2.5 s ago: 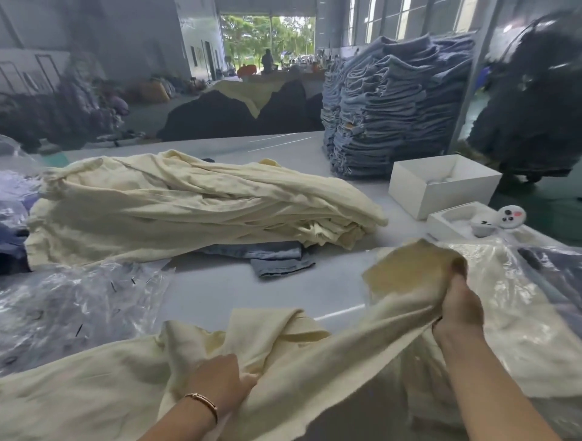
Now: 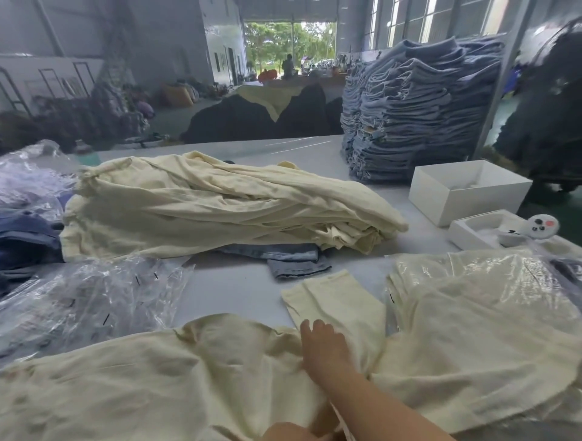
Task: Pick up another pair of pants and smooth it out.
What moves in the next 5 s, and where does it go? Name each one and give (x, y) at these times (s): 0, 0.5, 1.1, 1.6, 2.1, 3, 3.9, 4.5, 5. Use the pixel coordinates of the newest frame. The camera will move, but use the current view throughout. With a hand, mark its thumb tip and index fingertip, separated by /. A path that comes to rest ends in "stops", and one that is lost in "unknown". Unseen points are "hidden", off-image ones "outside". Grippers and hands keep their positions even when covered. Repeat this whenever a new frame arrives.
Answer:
cream pants: hidden hidden hidden hidden hidden (308, 372) (316, 390) (325, 393) (326, 395)

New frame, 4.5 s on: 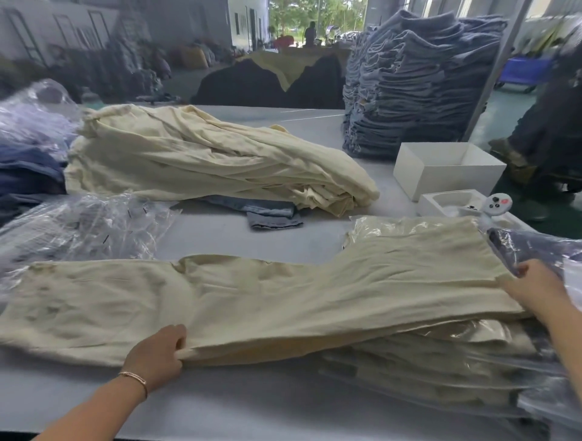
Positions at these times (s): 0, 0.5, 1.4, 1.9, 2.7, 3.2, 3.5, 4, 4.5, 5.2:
cream pants: (264, 305) (266, 308) (196, 318) (203, 294) (195, 288) (195, 294) (212, 296) (265, 296) (259, 294) (298, 293)
left hand: (174, 355)/(184, 347) (174, 364)/(180, 333) (50, 269)/(37, 281) (23, 242)/(26, 263) (93, 301)/(106, 290) (83, 306)/(109, 283) (161, 299)/(174, 270) (226, 321)/(224, 284) (308, 316)/(300, 287) (484, 304)/(472, 297)
right hand: (495, 279)/(513, 275) (333, 262)/(327, 238) (202, 258)/(197, 260) (204, 217)/(214, 219) (163, 330)/(180, 331) (208, 346)/(207, 328) (257, 369)/(254, 332) (312, 355)/(295, 317) (429, 268)/(432, 256) (487, 285)/(495, 292)

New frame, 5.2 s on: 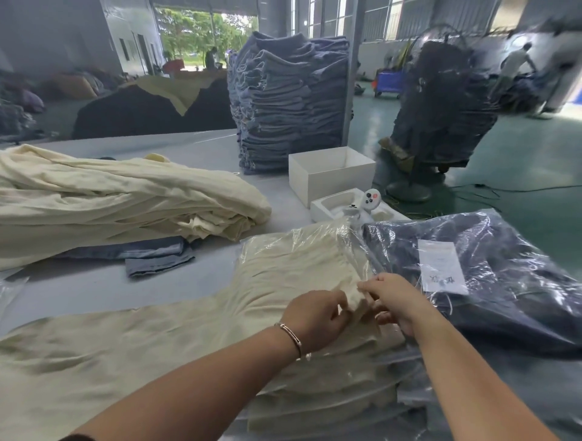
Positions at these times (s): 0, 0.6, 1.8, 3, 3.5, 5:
cream pants: (155, 359) (149, 358) (47, 396) (17, 404) (16, 401) (9, 401)
left hand: (352, 309)/(344, 302) (358, 267)/(350, 298) outside outside outside outside
right hand: (354, 287)/(362, 292) (351, 264)/(341, 295) (114, 424)/(125, 420) outside outside (40, 416)/(44, 397)

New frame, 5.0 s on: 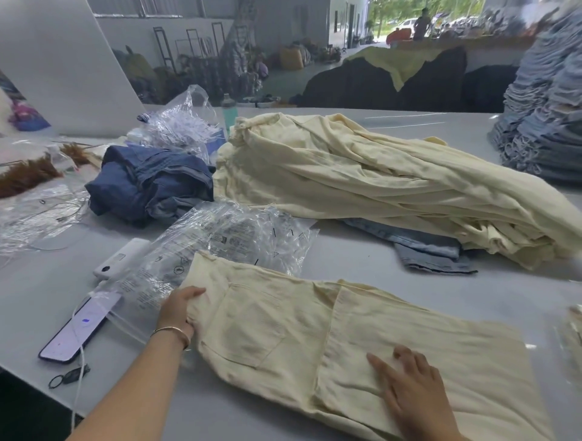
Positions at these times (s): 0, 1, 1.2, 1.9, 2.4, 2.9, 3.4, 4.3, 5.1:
cream pants: (350, 350) (456, 383) (441, 383) (417, 374) (422, 367) stops
clear plastic bag: hidden hidden hidden hidden hidden (224, 270) (208, 269) (226, 268) (245, 286)
left hand: (206, 291)/(208, 285) (407, 361)/(403, 333) (371, 356)/(328, 332) (351, 357)/(319, 340) (358, 312)/(347, 282) (259, 334)/(249, 309) (231, 306)/(228, 318) (272, 287)/(275, 284) (287, 388)/(284, 371)
right hand: (388, 387)/(375, 363) (511, 377)/(508, 366) (509, 375)/(537, 378) (513, 387)/(530, 345) (413, 358)/(417, 338) (409, 351)/(410, 337) (403, 370)/(414, 323) (308, 342)/(318, 322) (316, 334)/(326, 332)

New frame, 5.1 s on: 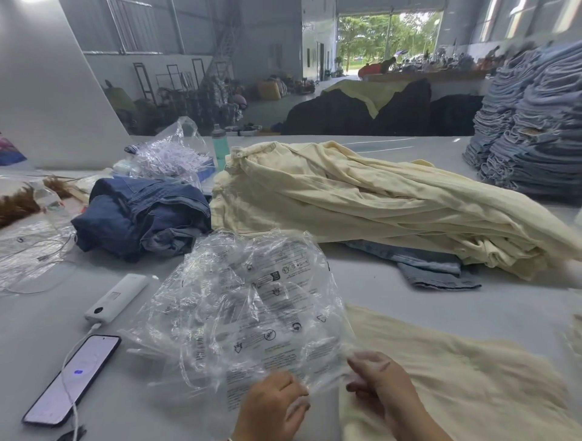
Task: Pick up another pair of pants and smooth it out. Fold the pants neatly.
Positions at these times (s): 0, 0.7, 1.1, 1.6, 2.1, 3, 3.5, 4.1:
cream pants: (450, 386) (434, 391) (451, 394) outside (451, 426) (459, 363) (439, 412) (471, 370)
clear plastic bag: (264, 318) (286, 321) (301, 309) (290, 300) (289, 308) (316, 319) (393, 335) (471, 287)
left hand: (318, 429)/(314, 410) (301, 331)/(299, 346) (309, 299)/(317, 310) (287, 290)/(295, 299) (300, 306)/(307, 317) (350, 300)/(349, 309) (425, 290)/(428, 289) (375, 330)/(356, 282)
right hand: (342, 365)/(351, 361) (418, 360)/(417, 311) (433, 356)/(439, 343) (460, 439)/(437, 396) outside/(422, 360) (480, 354)/(468, 313) (446, 418)/(419, 360) (500, 362)/(508, 359)

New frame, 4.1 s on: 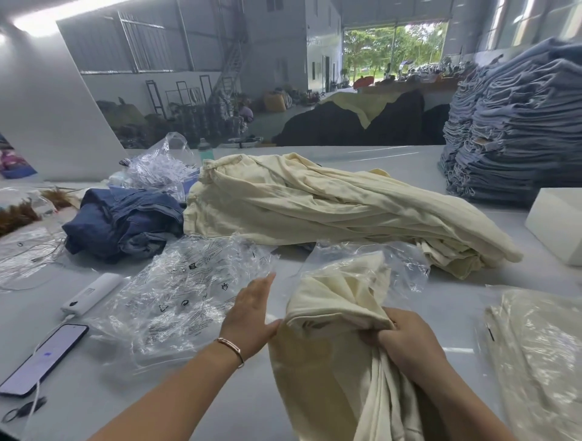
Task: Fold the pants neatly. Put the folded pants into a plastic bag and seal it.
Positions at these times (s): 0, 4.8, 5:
cream pants: (346, 346) (333, 318) (337, 317)
clear plastic bag: (359, 277) (336, 331) (341, 327)
left hand: (284, 315)/(273, 275) (270, 395)/(288, 362) (268, 423)/(289, 373)
right hand: (368, 338)/(372, 335) (356, 368)/(364, 327) (351, 340)/(370, 306)

